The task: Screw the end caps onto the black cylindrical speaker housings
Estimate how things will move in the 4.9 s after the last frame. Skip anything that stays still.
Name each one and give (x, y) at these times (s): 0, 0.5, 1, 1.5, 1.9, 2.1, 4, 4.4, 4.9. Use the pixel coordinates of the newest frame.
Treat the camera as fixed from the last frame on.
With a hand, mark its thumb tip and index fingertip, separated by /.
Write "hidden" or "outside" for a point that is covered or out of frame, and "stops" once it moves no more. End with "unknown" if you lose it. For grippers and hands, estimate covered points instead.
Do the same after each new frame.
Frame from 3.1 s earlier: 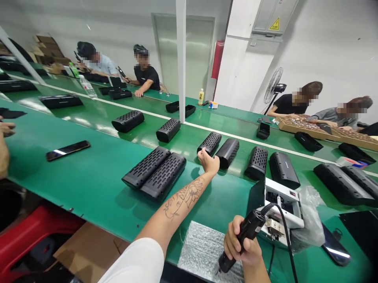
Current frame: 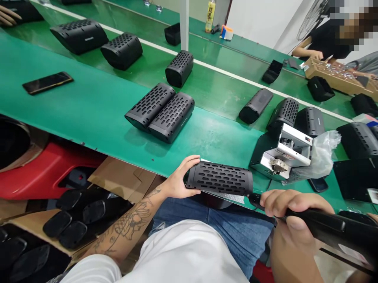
black electric screwdriver: (316, 224) (306, 218) (345, 177) (321, 197) (293, 221) (279, 213) hidden (221, 206) (227, 210)
left hand: (200, 192)/(200, 161) (201, 194)/(200, 160) (203, 195)/(205, 163) (204, 195)/(204, 163) (205, 197)/(205, 164) (205, 197)/(206, 164) (208, 197)/(207, 163) (209, 196)/(208, 163) (207, 194)/(207, 162)
right hand: (291, 215)/(293, 209) (272, 212)/(282, 212) (345, 168)/(356, 165) unknown

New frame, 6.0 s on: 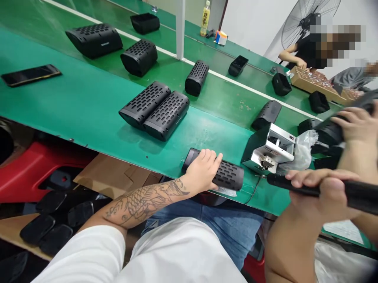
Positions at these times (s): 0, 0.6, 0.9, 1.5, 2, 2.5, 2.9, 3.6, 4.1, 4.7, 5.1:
black electric screwdriver: (328, 190) (288, 190) (286, 189) (321, 164) (312, 171) (256, 189) (253, 179) (250, 188) (292, 171) (306, 167) (273, 172)
left hand: (215, 187)/(220, 155) (218, 184)/(218, 154) (218, 184)/(218, 154) (220, 184)/(217, 155) (199, 181)/(201, 153) (196, 185)/(194, 153) (197, 185)/(195, 153) (198, 189)/(196, 156) (198, 189)/(196, 156) (200, 190)/(200, 158) (202, 192)/(201, 158)
right hand: (320, 180)/(324, 179) (259, 180)/(267, 184) (255, 184)/(264, 185) (314, 153)/(323, 154) (305, 160)/(313, 161) (229, 184)/(238, 183) (230, 175)/(240, 176) (223, 190)/(236, 190) (295, 162)/(300, 160) (301, 158)/(312, 161) unknown

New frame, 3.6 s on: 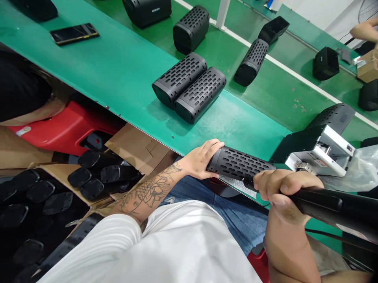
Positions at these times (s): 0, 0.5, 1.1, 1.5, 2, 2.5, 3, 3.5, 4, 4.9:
black electric screwdriver: (316, 204) (375, 195) outside (345, 189) (275, 186) (270, 193) (301, 195) (325, 196) (319, 194) outside
black perforated speaker housing: (241, 166) (243, 166) (245, 170) (241, 170) (234, 168) (234, 168) (242, 158) (304, 84) (308, 94) (308, 94)
black perforated speaker housing: (201, 94) (201, 94) (201, 94) (201, 94) (201, 94) (201, 94) (201, 94) (201, 94) (201, 94) (237, 162)
left hand: (219, 179)/(225, 145) (219, 179)/(224, 146) (221, 181)/(229, 149) (222, 183)/(230, 149) (223, 183)/(231, 150) (225, 185)/(232, 149) (222, 174)/(219, 140) (306, 82)/(281, 93) (288, 90)/(282, 83) (220, 168)/(251, 166)
right hand: (271, 196)/(286, 199) outside (377, 178)/outside unknown

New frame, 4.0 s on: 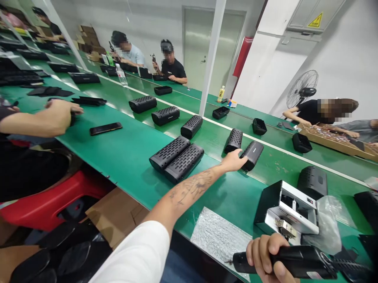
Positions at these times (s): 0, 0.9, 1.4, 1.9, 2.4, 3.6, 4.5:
black electric screwdriver: (283, 262) (340, 240) outside outside outside (342, 247) hidden
black perforated speaker housing: (184, 163) (218, 227) (223, 238) (224, 238) (225, 238) (228, 240) (227, 243)
left hand: (246, 158)/(242, 153) (205, 238)/(233, 231) (205, 253)/(221, 219) (206, 254)/(223, 221) (208, 254)/(223, 221) (206, 246)/(214, 207) (206, 255)/(213, 216)
right hand: (281, 265)/(270, 257) (317, 216)/(321, 224) outside (280, 277)/outside outside (318, 227)/(329, 236) unknown

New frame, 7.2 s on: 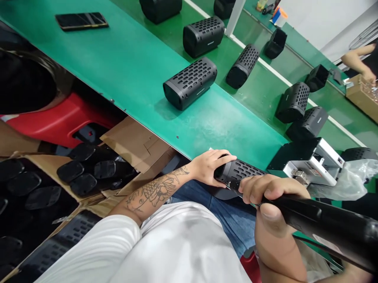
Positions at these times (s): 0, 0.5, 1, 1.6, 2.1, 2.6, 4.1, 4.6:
black electric screwdriver: (307, 214) (288, 214) (343, 227) outside outside (366, 239) outside (360, 236)
left hand: (227, 186)/(236, 158) (227, 188)/(238, 159) (227, 192)/(227, 162) (233, 196)/(258, 199) (243, 184)/(259, 163) (242, 184)/(259, 163) (237, 185)/(254, 160) (235, 179)/(250, 168)
right hand: (261, 208)/(270, 200) (249, 210)/(259, 204) (328, 226)/(316, 204) (369, 177)/(366, 185) outside (327, 216)/(334, 220) outside (348, 231)/(349, 221)

